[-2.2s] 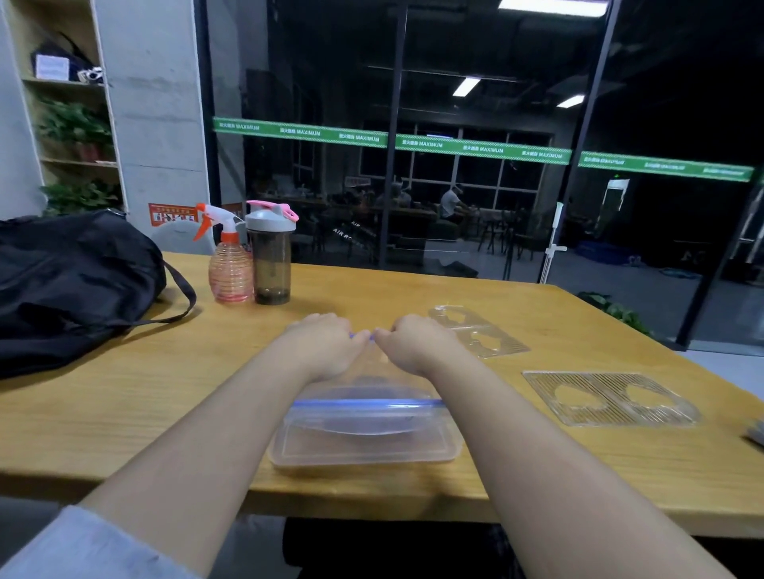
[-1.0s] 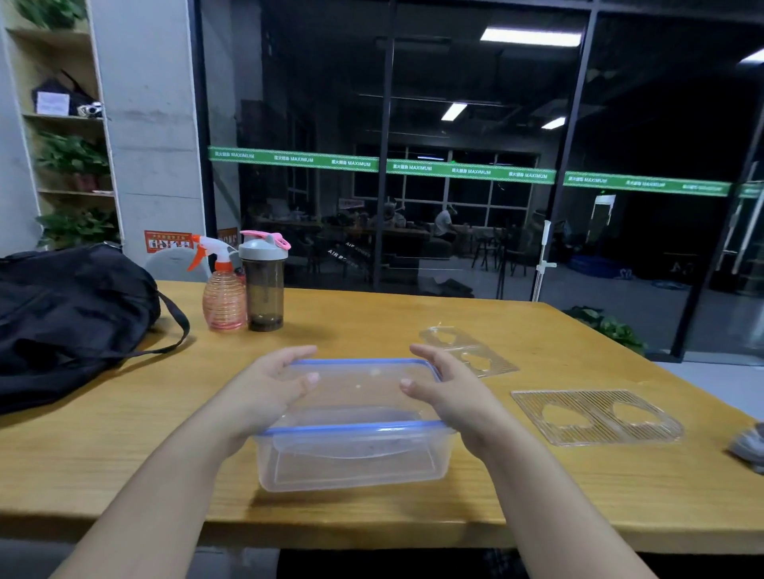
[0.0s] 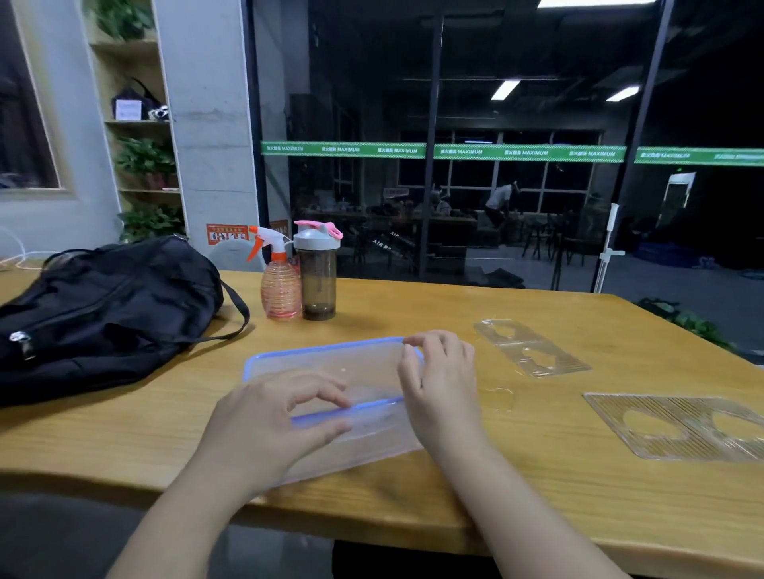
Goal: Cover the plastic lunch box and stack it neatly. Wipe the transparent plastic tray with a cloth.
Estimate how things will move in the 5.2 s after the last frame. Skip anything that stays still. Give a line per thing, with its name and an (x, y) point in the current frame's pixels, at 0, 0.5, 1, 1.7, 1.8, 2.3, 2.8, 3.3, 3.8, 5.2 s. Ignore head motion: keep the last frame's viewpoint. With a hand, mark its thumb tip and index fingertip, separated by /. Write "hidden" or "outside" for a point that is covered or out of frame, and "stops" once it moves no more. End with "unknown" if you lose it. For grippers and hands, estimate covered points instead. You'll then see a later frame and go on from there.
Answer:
clear plastic lunch box with blue-rimmed lid: (340, 400) (235, 365) (201, 338) (368, 315) (368, 315) (368, 315) (368, 315) (368, 315) hidden hidden
clear ribbed tray with heart cutouts: (686, 426) (686, 426) (686, 426) (686, 426) (686, 426) (686, 426) (707, 415) (723, 416) (707, 414) (596, 336)
left hand: (357, 426)/(362, 389) (286, 418)/(313, 389) (283, 364)/(292, 333) (422, 313)/(441, 320) (476, 332)/(493, 366) (553, 373)/(573, 369) (513, 389)/(546, 391) (512, 396)/(550, 395) (515, 395)/(550, 398) (541, 364)/(546, 371)
right hand: (411, 353)/(400, 340) (405, 382)/(412, 341) (409, 385)/(412, 356) (503, 366)/(483, 364) (537, 361)/(518, 358) (627, 388)/(634, 392) (597, 413)/(631, 446) (634, 404)/(639, 409) (603, 423)/(628, 445) outside

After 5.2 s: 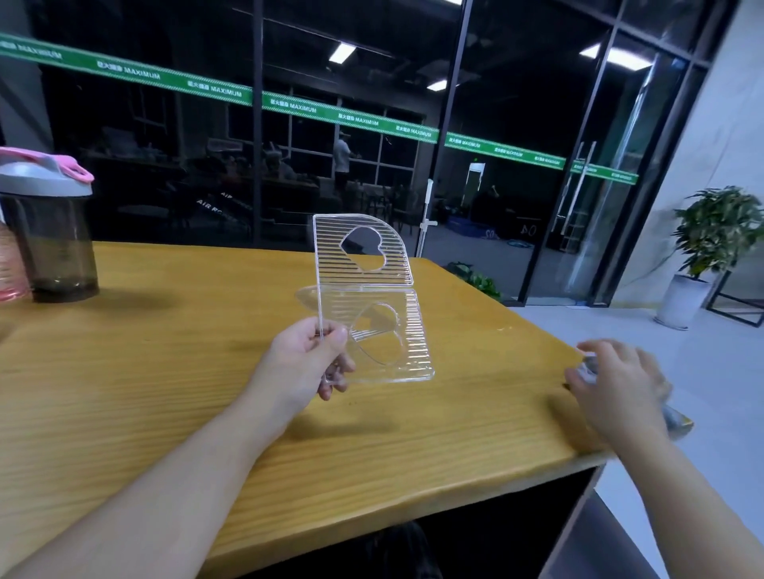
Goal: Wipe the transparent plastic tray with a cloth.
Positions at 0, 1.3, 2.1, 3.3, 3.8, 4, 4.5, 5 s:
clear ribbed tray with heart cutouts: (368, 298) (295, 237) (331, 235) (359, 258) (443, 308) (447, 303) hidden (410, 328)
gray striped cloth: (657, 400) (397, 337) (397, 368) (478, 335) (460, 344) (466, 341) (473, 337) (444, 310)
left hand: (342, 331)/(346, 338) (297, 301)/(315, 317) (339, 321)/(347, 336) (343, 325)/(352, 344) (373, 358)/(373, 380) (375, 352)/(375, 377) (379, 363)/(383, 385) (375, 355)/(370, 382)
right hand: (569, 372)/(581, 352) (434, 333)/(393, 317) (391, 333)/(381, 356) (492, 306)/(465, 315) (442, 322)/(441, 327) (469, 300)/(454, 322) (496, 290)/(472, 319) (443, 304)/(430, 326)

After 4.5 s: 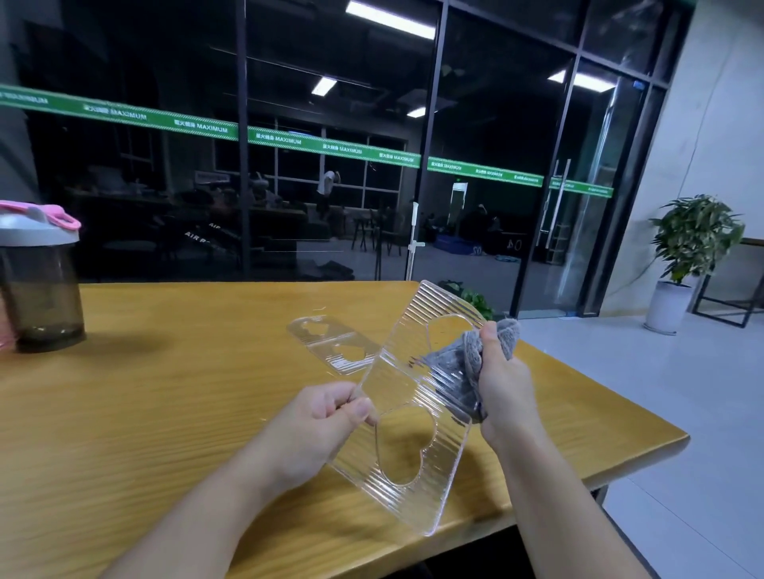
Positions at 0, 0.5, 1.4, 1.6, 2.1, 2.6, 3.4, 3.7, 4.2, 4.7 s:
clear ribbed tray with heart cutouts: (414, 400) (400, 402) (414, 409) (415, 397) (424, 413) (456, 429) (308, 312) (193, 314) outside outside
gray striped cloth: (466, 368) (435, 346) (440, 341) (493, 307) (510, 327) (532, 349) (566, 387) (443, 370) (348, 362) (330, 378)
left hand: (374, 401)/(379, 422) (369, 392)/(366, 419) (378, 397)/(378, 424) (373, 392)/(364, 419) (364, 398)/(372, 426) (382, 410)/(381, 443) (294, 360)/(286, 336) (197, 362)/(181, 333) outside outside
right hand: (485, 317)/(464, 346) (434, 336)/(422, 358) (415, 334)/(425, 329) (487, 280)/(483, 280) (520, 292)/(497, 304) (530, 310)/(514, 341) (565, 381)/(581, 374) (424, 358)/(441, 356) (334, 352)/(342, 347) (317, 377)/(324, 360)

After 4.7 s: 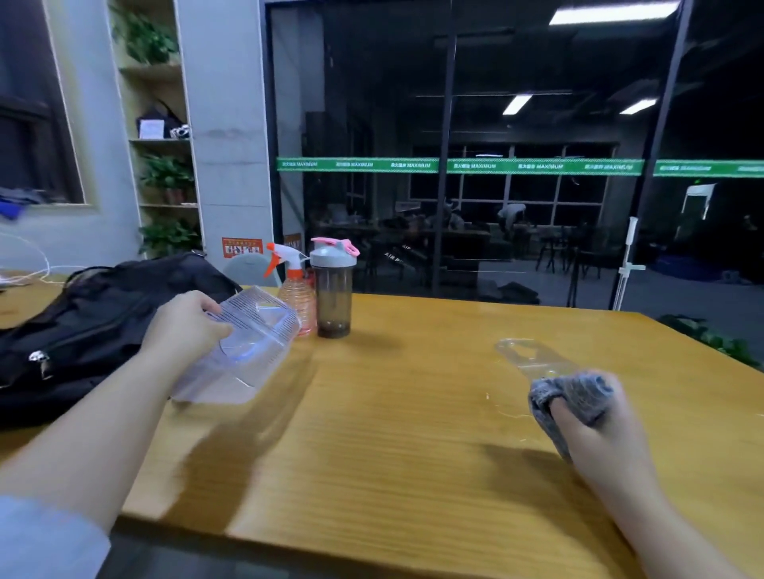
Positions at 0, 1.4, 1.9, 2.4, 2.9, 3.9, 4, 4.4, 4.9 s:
clear ribbed tray with heart cutouts: (247, 337) (290, 320) stops
clear ribbed tray with heart cutouts: (537, 362) (537, 362) (530, 360) (554, 378) (543, 329) (483, 340) (485, 343) (500, 353) (496, 341)
gray striped cloth: (568, 402) (615, 382) (544, 369) (560, 379) (587, 340) (525, 367) (534, 373) (572, 373) (617, 338)
left hand: (225, 325)/(221, 313) (473, 360)/(479, 365) (459, 369)/(474, 369) (460, 363)/(473, 361) (459, 364)/(468, 359) (439, 339)/(450, 335) (434, 340)/(446, 333) (453, 346)/(460, 363) (441, 333)/(454, 356)
right hand: (554, 398)/(563, 383) (590, 383)/(598, 396) (530, 383)/(557, 384) (534, 383)/(564, 384) (548, 336)/(558, 352) (522, 374)/(512, 362) (537, 378)/(514, 355) (565, 380)/(538, 347) (664, 302)/(612, 317)

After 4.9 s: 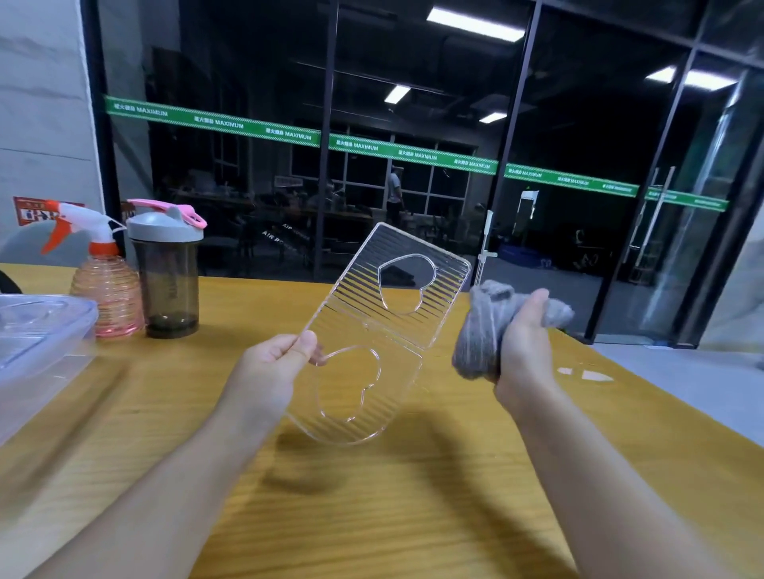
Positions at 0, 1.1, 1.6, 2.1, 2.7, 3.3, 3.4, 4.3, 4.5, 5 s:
clear ribbed tray with heart cutouts: (376, 332) (387, 354) (432, 360) (426, 391) (404, 432) (398, 401) (403, 343) (401, 344) (403, 340) (397, 322)
gray striped cloth: (495, 326) (458, 346) (475, 349) (517, 341) (515, 373) (527, 347) (523, 344) (425, 366) (423, 364) (432, 355)
left hand: (309, 330)/(325, 359) (328, 342)/(339, 379) (390, 371)/(403, 403) (394, 391)/(374, 434) (365, 415)/(352, 433) (368, 374)/(363, 410) (349, 339)/(352, 379) (349, 340)/(344, 400) (352, 341)/(347, 397) (333, 332)/(342, 377)
right hand: (537, 289)/(491, 304) (483, 312)/(446, 306) (498, 297)/(457, 329) (533, 297)/(507, 329) (510, 321)/(463, 335) (564, 313)/(515, 319) (573, 321)/(530, 309) (435, 336)/(385, 320) (425, 327)/(373, 327) (438, 308)/(397, 367)

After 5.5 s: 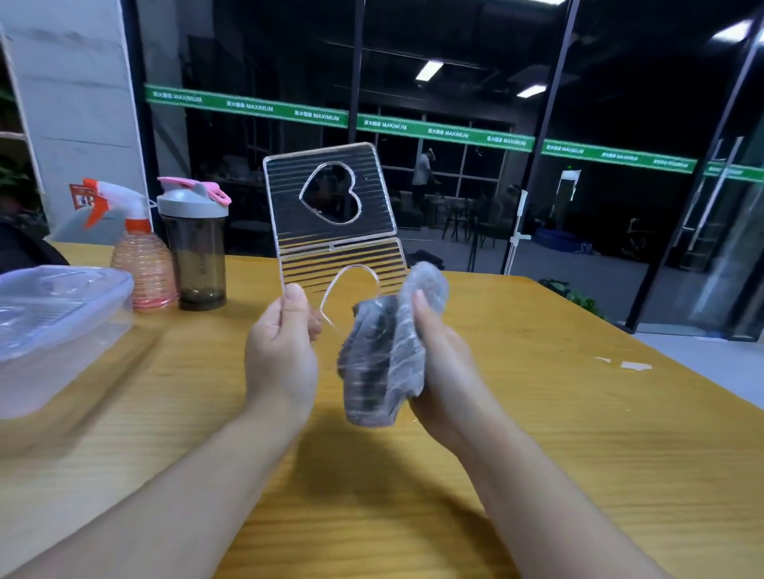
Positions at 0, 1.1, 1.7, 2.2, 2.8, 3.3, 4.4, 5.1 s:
clear ribbed tray with heart cutouts: (338, 253) (303, 255) (326, 249) (341, 268) (301, 293) (332, 302) (386, 271) (207, 286)
gray striped cloth: (388, 346) (390, 363) (401, 355) (426, 363) (400, 358) (474, 335) (438, 365) (417, 339)
left hand: (289, 281)/(315, 327) (366, 305)/(374, 345) (395, 352)/(407, 361) (317, 284)/(323, 331) (379, 306)/(387, 327) (349, 315)/(320, 359) (318, 314)/(339, 328) (91, 279)/(117, 305)
right hand: (405, 291)/(367, 313) (383, 318)/(368, 330) (413, 302)/(383, 322) (429, 297)/(408, 333) (395, 298)/(370, 319) (499, 279)/(449, 289) (454, 286)/(412, 328) (402, 322)/(403, 332)

